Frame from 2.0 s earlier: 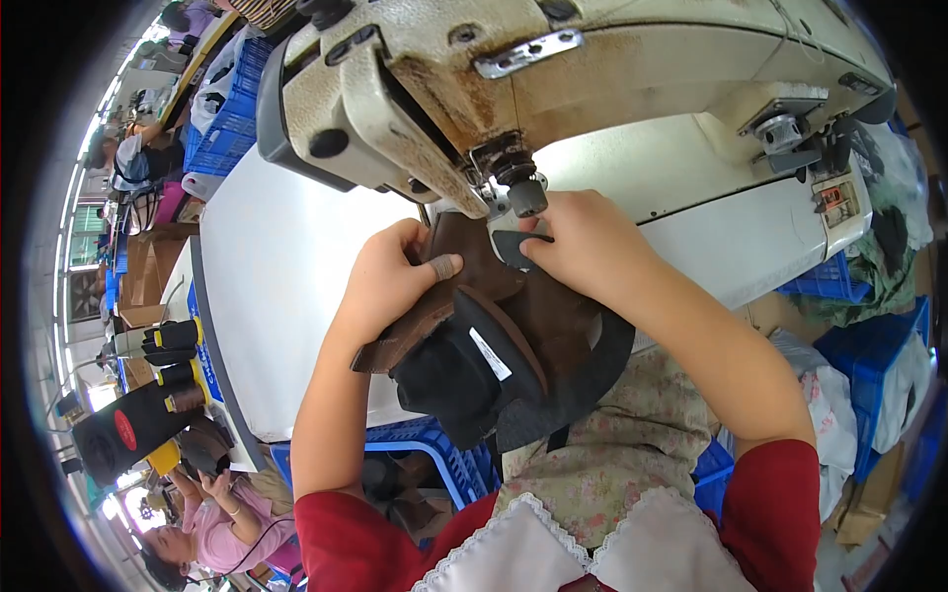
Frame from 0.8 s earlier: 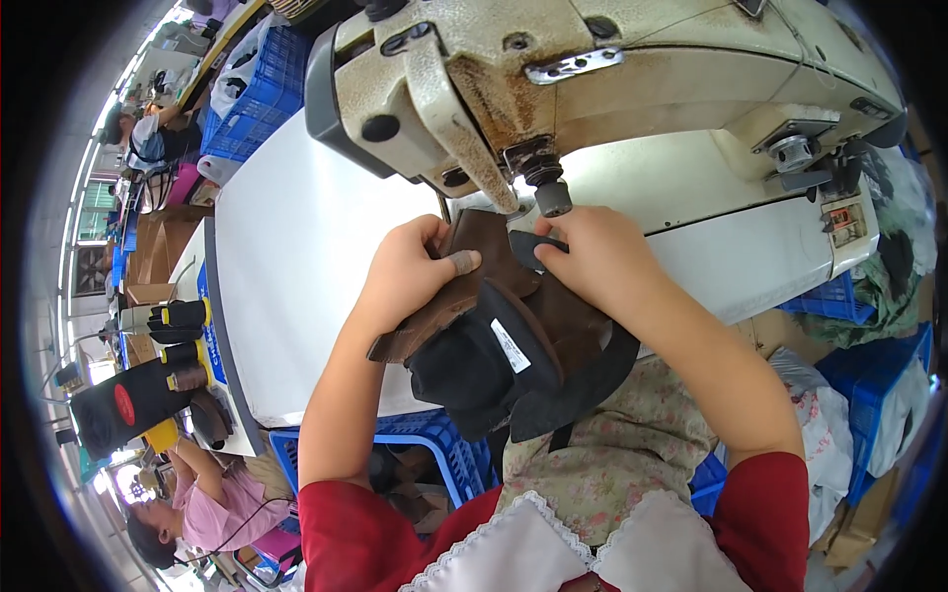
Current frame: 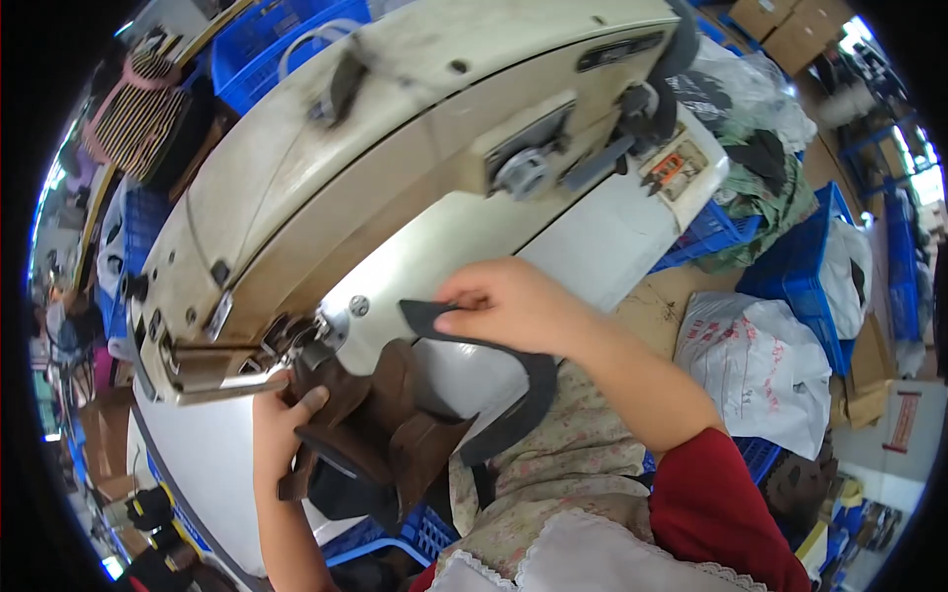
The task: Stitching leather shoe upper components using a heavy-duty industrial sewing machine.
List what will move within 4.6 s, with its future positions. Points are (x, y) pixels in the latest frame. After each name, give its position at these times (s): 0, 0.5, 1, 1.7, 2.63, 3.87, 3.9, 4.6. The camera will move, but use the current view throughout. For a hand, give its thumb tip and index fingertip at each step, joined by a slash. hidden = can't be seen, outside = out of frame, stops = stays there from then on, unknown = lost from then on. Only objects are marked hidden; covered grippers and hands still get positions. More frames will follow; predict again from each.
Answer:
brown leather shoe upper: (370, 437) (357, 437) (349, 440) (351, 443) (357, 431) (370, 416) stops
black U-shaped strip: (541, 382) (619, 303) (604, 267) stops
black U-shaped strip: hidden hidden hidden (677, 93) (778, 151) (718, 162) (710, 162) (659, 413)
right hand: (446, 326)/(446, 311) (626, 218)/(626, 218) (672, 94)/(679, 97) (677, 77)/(695, 85) (777, 209)/(769, 193) (737, 239)/(719, 212) (734, 242)/(718, 216) (730, 318)/(686, 292)

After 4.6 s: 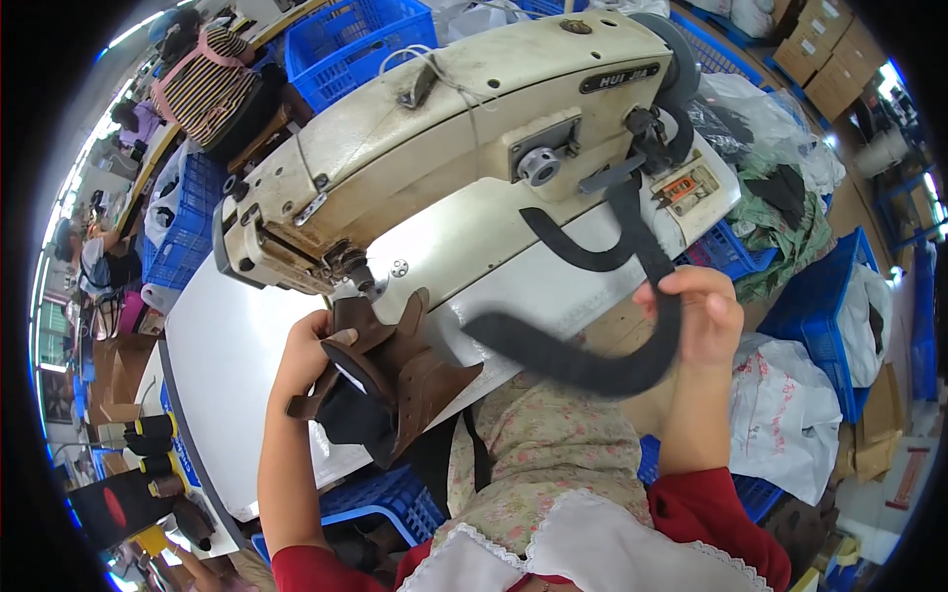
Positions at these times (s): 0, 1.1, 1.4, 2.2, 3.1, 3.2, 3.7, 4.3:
black U-shaped strip: (640, 373) (529, 369) (508, 367) (403, 303) (486, 361) stops
right hand: (704, 288)/(667, 267) (405, 326)/(395, 308) (436, 316)/(446, 298) (397, 328)/(424, 324) (406, 301)/(427, 304) (405, 301)/(424, 303) (408, 310)/(428, 302) (412, 309)/(430, 305)

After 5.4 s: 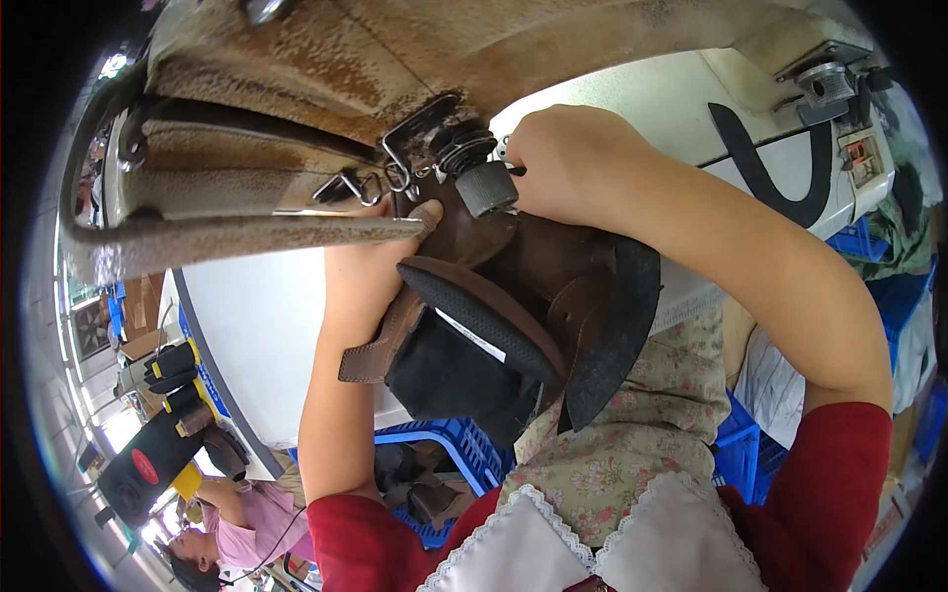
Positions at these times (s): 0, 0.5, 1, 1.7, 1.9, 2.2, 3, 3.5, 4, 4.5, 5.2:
brown leather shoe upper: (477, 318) (471, 326) (475, 338) (499, 343) (516, 347) (502, 357) (511, 359) (504, 349) (520, 348) stops
black U-shaped strip: (635, 289) (629, 295) (634, 310) (657, 358) (704, 373) (740, 377) (781, 399) (787, 403) (708, 434) (663, 398) (666, 397)
left hand: (438, 207)/(417, 213) (428, 218)/(402, 226) (433, 230)/(404, 237) (451, 260)/(415, 255) (454, 262)/(424, 259) (451, 272)/(438, 248) (465, 277)/(451, 250) (465, 274)/(450, 248) (490, 268)/(458, 266) (498, 265)/(465, 268) (498, 267)/(468, 265)
right hand: (523, 188)/(535, 174) (506, 189)/(540, 185) (508, 202)/(540, 198) (546, 235)/(576, 241) (629, 238)/(653, 257) (727, 261)/(723, 284) (810, 291)/(789, 284) (810, 301)/(792, 287) (625, 308)/(615, 265) (586, 264)/(587, 245) (589, 266)/(581, 238)

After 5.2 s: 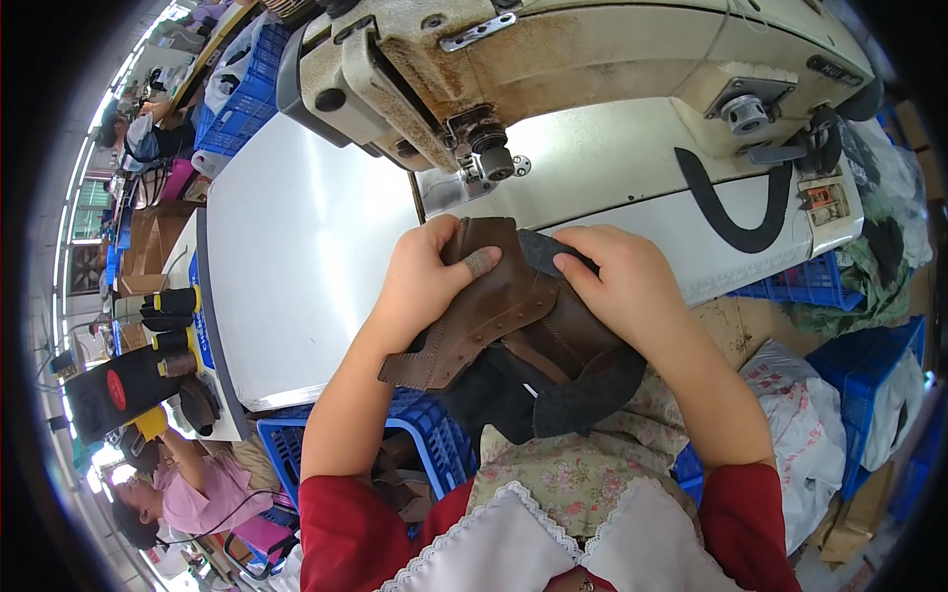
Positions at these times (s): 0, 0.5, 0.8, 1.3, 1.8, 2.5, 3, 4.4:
brown leather shoe upper: (496, 323) (497, 323) (498, 323) (495, 323) (461, 287) (459, 292) (460, 289) (462, 278)
black U-shaped strip: (622, 379) (624, 378) (626, 376) (625, 378) (586, 296) (586, 304) (582, 301) (575, 274)
left hand: (495, 253)/(471, 252) (495, 254)/(470, 252) (496, 255)/(471, 252) (494, 254)/(468, 252) (454, 218)/(440, 216) (449, 227)/(434, 215) (449, 220)/(429, 214) (452, 196)/(430, 185)
right hand: (565, 259)/(562, 239) (565, 259)/(562, 242) (566, 260)/(561, 242) (561, 258)/(559, 242) (521, 193)/(532, 185) (521, 206)/(528, 205) (524, 206)/(530, 206) (519, 169)/(519, 170)

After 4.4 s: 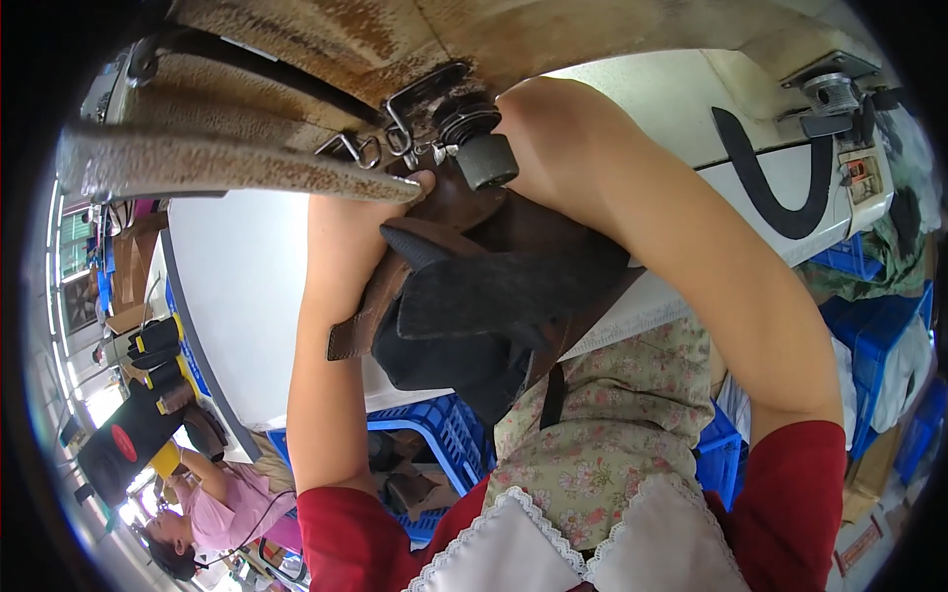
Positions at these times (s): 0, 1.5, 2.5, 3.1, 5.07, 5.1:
brown leather shoe upper: (452, 281) (459, 276) (454, 276) (447, 288) (513, 257) (511, 258)
black U-shaped strip: (592, 271) (591, 267) (582, 264) (584, 267) (521, 151) (517, 152)
left hand: (426, 182)/(397, 170) (426, 181)/(403, 181) (429, 181)/(407, 188) (425, 200)/(399, 177) (450, 206)/(419, 184) (450, 205)/(419, 184)
right hand: (510, 141)/(510, 139) (514, 147)/(513, 145) (518, 159)/(508, 155) (515, 158)/(514, 159) (542, 197)/(521, 172) (541, 195)/(519, 171)

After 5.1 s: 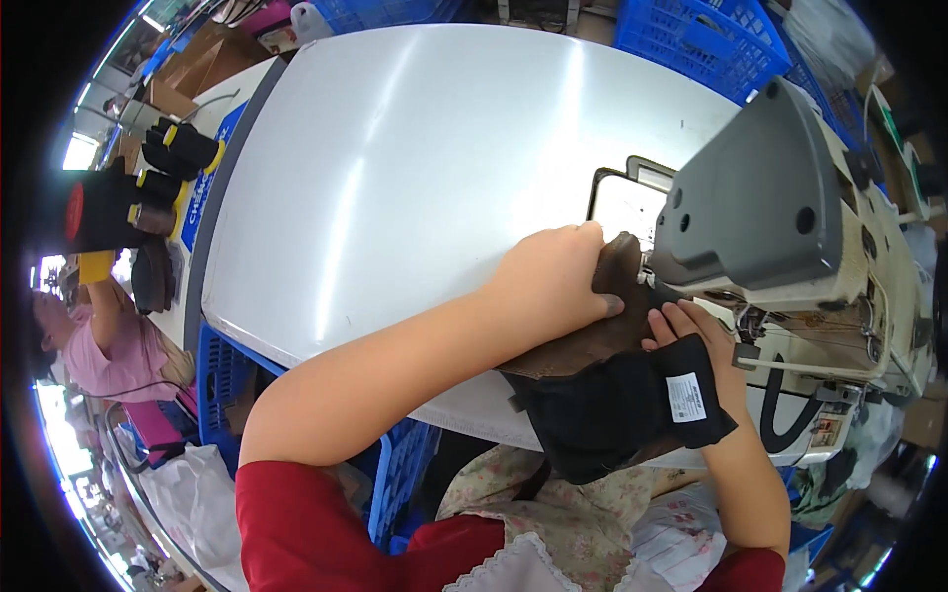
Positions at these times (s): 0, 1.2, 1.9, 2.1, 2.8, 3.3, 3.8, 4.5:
brown leather shoe upper: (612, 367) (584, 355) (583, 357) (579, 348) (569, 323) (566, 312) (561, 303) (593, 310)
black U-shaped strip: (662, 299) (649, 378) (653, 379) (650, 380) (627, 409) (614, 403) (604, 392) (683, 335)
left hand: (607, 303)/(586, 264) (589, 287)/(578, 260) (590, 279)/(572, 252) (591, 272)/(575, 247) (597, 249)/(586, 224) (596, 242)/(585, 213) (599, 230)/(594, 195) (619, 459)/(638, 460)
right hand: (656, 339)/(652, 312) (609, 429)/(646, 324) (606, 416)/(650, 320) (603, 409)/(651, 316) (602, 375)/(651, 293) (597, 363)/(645, 290) (593, 350)/(644, 284) (689, 370)/(686, 331)

